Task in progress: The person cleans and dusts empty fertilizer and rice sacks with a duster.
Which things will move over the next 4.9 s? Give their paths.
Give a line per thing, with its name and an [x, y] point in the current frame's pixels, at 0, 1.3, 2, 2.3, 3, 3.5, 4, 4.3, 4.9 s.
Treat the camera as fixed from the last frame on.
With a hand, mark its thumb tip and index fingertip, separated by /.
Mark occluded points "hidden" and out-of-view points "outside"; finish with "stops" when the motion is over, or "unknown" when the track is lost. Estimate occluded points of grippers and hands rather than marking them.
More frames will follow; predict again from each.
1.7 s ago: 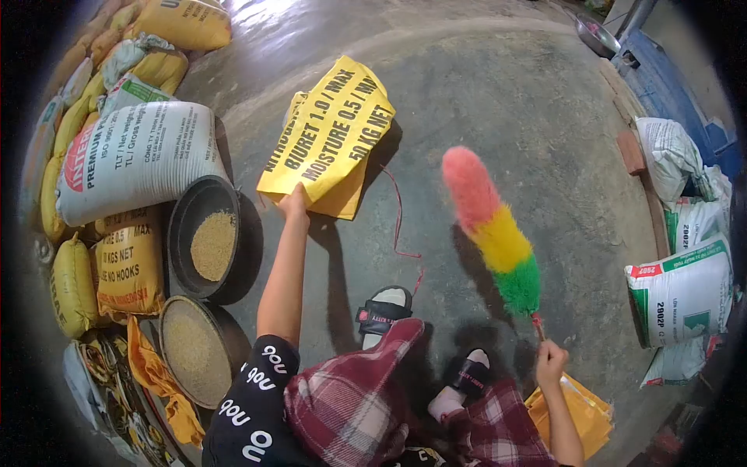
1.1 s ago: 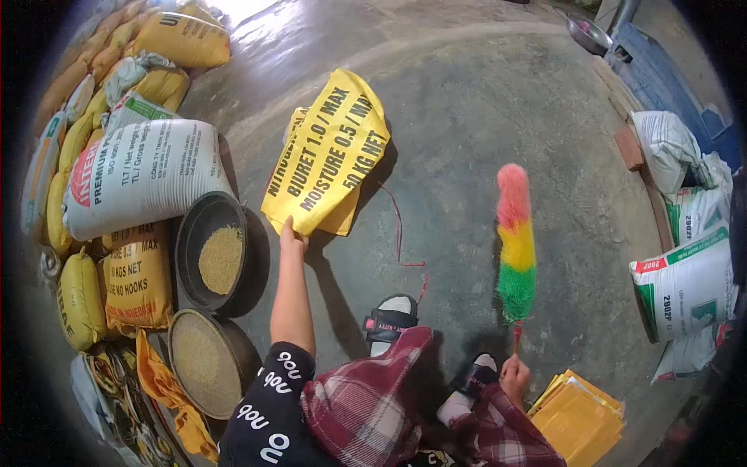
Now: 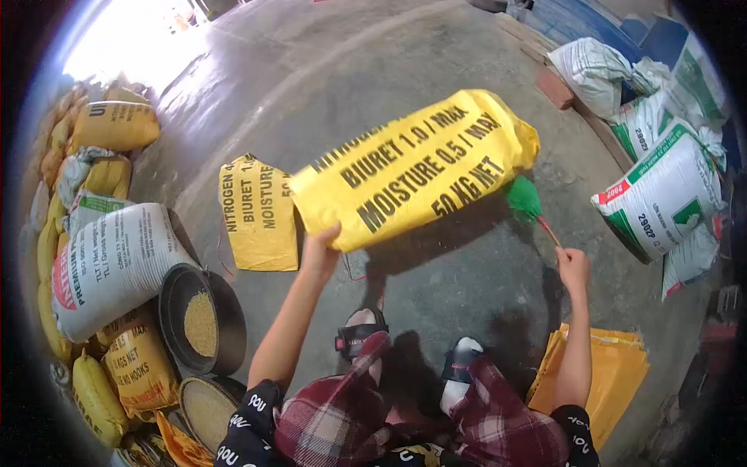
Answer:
pink, yellow and green duster: [522, 194] [525, 220] [531, 198] [560, 205] [499, 222] [514, 222] [395, 308] [395, 309] [386, 307]
empty yellow urea sack: [414, 169] [437, 230] [405, 184] [382, 210] [386, 222] [397, 218] [408, 209] stops
left hand: [338, 225]/[335, 209] [348, 225]/[336, 225] [401, 285]/[396, 282] [401, 331]/[407, 327] [395, 346]/[400, 340] [370, 331]/[373, 324] [375, 323]/[379, 318] stops
right hand: [559, 248]/[561, 262] [559, 303]/[554, 316] [577, 283]/[579, 294] [582, 291]/[578, 303] [540, 292]/[537, 301] [541, 302]/[537, 311] [473, 336]/[481, 339] [472, 338]/[480, 342] [463, 342]/[465, 344]

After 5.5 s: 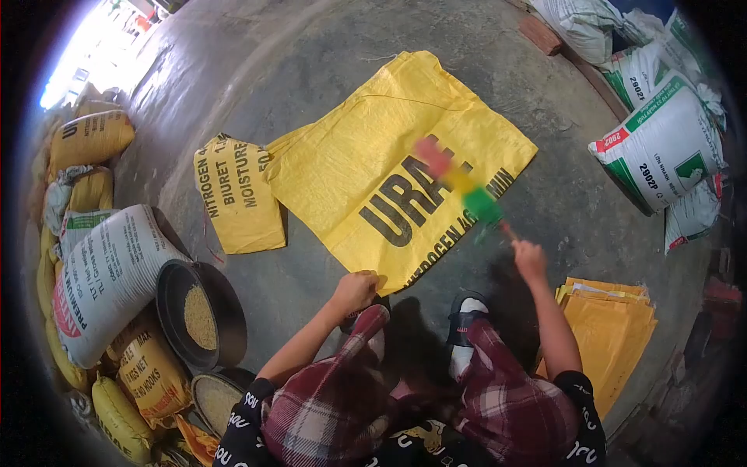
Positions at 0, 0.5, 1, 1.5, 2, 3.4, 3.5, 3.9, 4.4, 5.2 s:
pink, yellow and green duster: [462, 184] [493, 142] [504, 133] [370, 214] [585, 160] [547, 138] [484, 143] [352, 232] [403, 143] [411, 220]
empty yellow urea sack: [399, 169] [405, 175] [436, 189] [442, 193] [460, 204] [429, 163] [429, 176] [435, 177] [430, 175] [433, 184]
left hand: [373, 290]/[373, 288] [387, 299]/[390, 296] [395, 306]/[401, 301] [396, 307]/[400, 302] [397, 304]/[399, 301] [313, 219]/[321, 214] [319, 231]/[328, 226] [326, 230]/[332, 231] [327, 225]/[332, 232] [327, 245]/[330, 256]
right hand: [515, 244]/[521, 251] [528, 229]/[530, 237] [533, 205]/[532, 211] [454, 235]/[461, 239] [565, 208]/[560, 217] [558, 239]/[549, 244] [518, 247]/[514, 254] [432, 261]/[439, 262] [471, 203]/[476, 208] [490, 249]/[496, 252]

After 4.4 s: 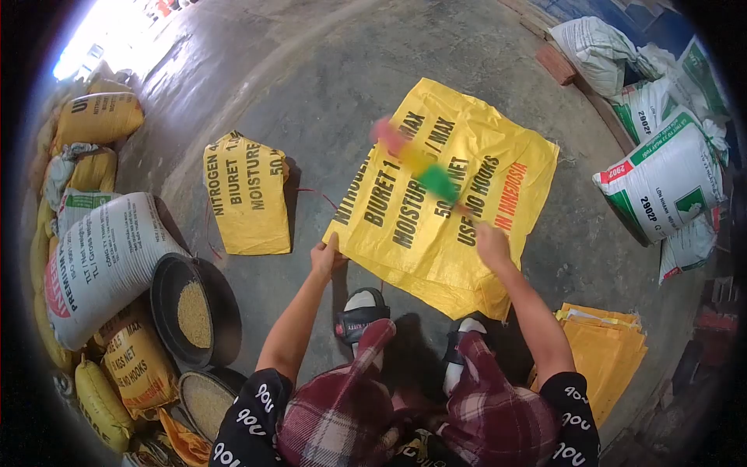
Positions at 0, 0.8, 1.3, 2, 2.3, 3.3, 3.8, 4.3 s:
pink, yellow and green duster: [418, 162] [418, 238] [432, 224] [424, 273] [551, 181] [542, 219] [542, 208] [545, 205]
empty yellow urea sack: [441, 196] [442, 205] [437, 208] [425, 209] [420, 206] [418, 206] [429, 200] [366, 186]
left hand: [335, 236]/[339, 243] [333, 256]/[334, 267] [327, 258]/[330, 265] [315, 262]/[320, 267] [313, 265]/[318, 267] [448, 290]/[449, 281] [421, 195]/[419, 193] [238, 229]/[237, 225]
right hand: [479, 227]/[483, 232] [493, 272]/[498, 275] [508, 256]/[512, 264] [503, 297]/[508, 299] [548, 256]/[546, 269] [508, 292]/[503, 300] [488, 285]/[498, 286] [507, 277]/[512, 283]

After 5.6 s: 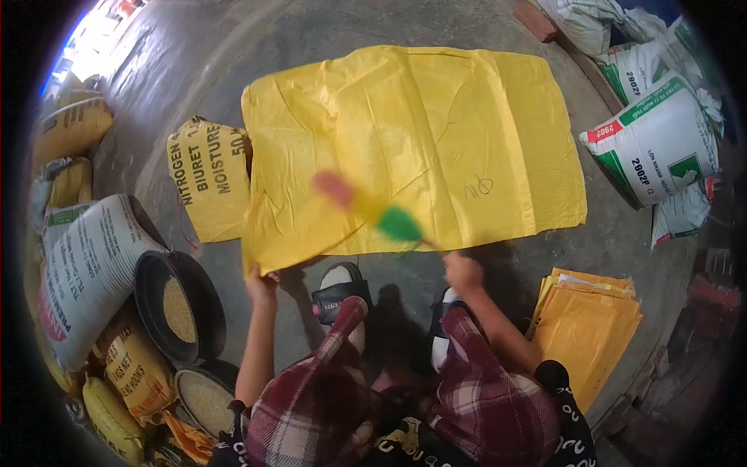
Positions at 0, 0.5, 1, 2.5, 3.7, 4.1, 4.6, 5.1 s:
pink, yellow and green duster: [371, 208] [377, 249] [480, 191] [415, 179] [294, 214] [301, 120] [543, 116] [585, 151]
empty yellow urea sack: [409, 152] [420, 155] [423, 167] [424, 178] [421, 178] [423, 181] [420, 193] [427, 192]
left hand: [253, 260]/[262, 259] [265, 276]/[273, 279] [236, 272]/[241, 270] [253, 281]/[260, 282] [258, 265]/[262, 265] [259, 277]/[264, 276] [254, 298]/[257, 295] [253, 298]/[256, 298]
right hand: [449, 260]/[452, 261] [463, 272]/[469, 276] [522, 267]/[519, 265] [491, 229]/[495, 234] [380, 221]/[386, 223] [381, 164]/[389, 171] [536, 177]/[530, 181] [569, 206]/[566, 214]

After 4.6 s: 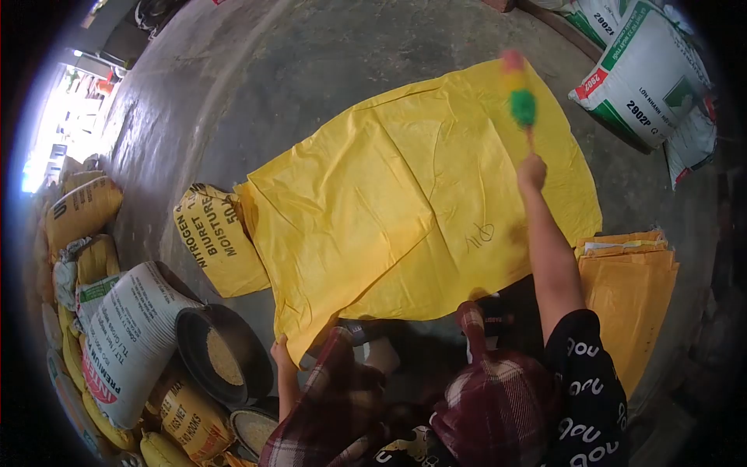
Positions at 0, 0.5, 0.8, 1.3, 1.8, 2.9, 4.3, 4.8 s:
pink, yellow and green duster: [519, 89] [575, 111] [431, 163] [497, 137] hidden [520, 134] [494, 25] [519, 100]
empty yellow urea sack: [420, 201] [429, 198] [429, 195] [431, 196] [507, 122] [436, 167] [452, 140] [456, 154]
left hand: [284, 335]/[287, 332] [283, 335]/[286, 334] [278, 327]/[282, 324] [249, 278]/[259, 265] outside [461, 230]/[460, 218] [421, 232]/[392, 230] [408, 234]/[395, 227]
right hand: [530, 154]/[526, 159] [574, 174]/[573, 183] [520, 196]/[526, 202] [541, 222]/[543, 233] [503, 268]/[504, 262] [545, 214]/[540, 222] [597, 115]/[602, 112] [578, 173]/[583, 172]

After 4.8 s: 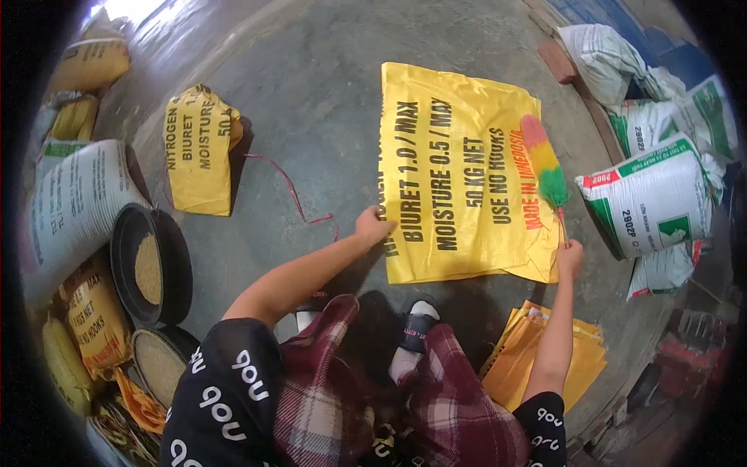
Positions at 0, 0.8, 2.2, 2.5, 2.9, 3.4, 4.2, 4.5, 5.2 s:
pink, yellow and green duster: [544, 161] [555, 186] [659, 225] [661, 400] [574, 442] [535, 341] [560, 336] [533, 263] [352, 244]
empty yellow urea sack: [469, 177] [457, 178] [481, 251] [585, 423] [530, 408] [567, 363] stops
empty yellow urea sack: [201, 149] [201, 149] [201, 149] [201, 149] [201, 149] [201, 149] [201, 149] [201, 149] [192, 125]
left hand: [394, 226]/[383, 215] [354, 236]/[349, 209] [416, 242]/[427, 245] outside outside outside [345, 303]/[344, 273] [247, 244]/[231, 239] [169, 173]/[169, 176]
right hand: [563, 244]/[567, 245] [538, 270]/[540, 278] [579, 325]/[586, 337] outside outside [497, 412]/[502, 416] [519, 406]/[518, 406] [544, 379]/[542, 385] [466, 322]/[479, 326]

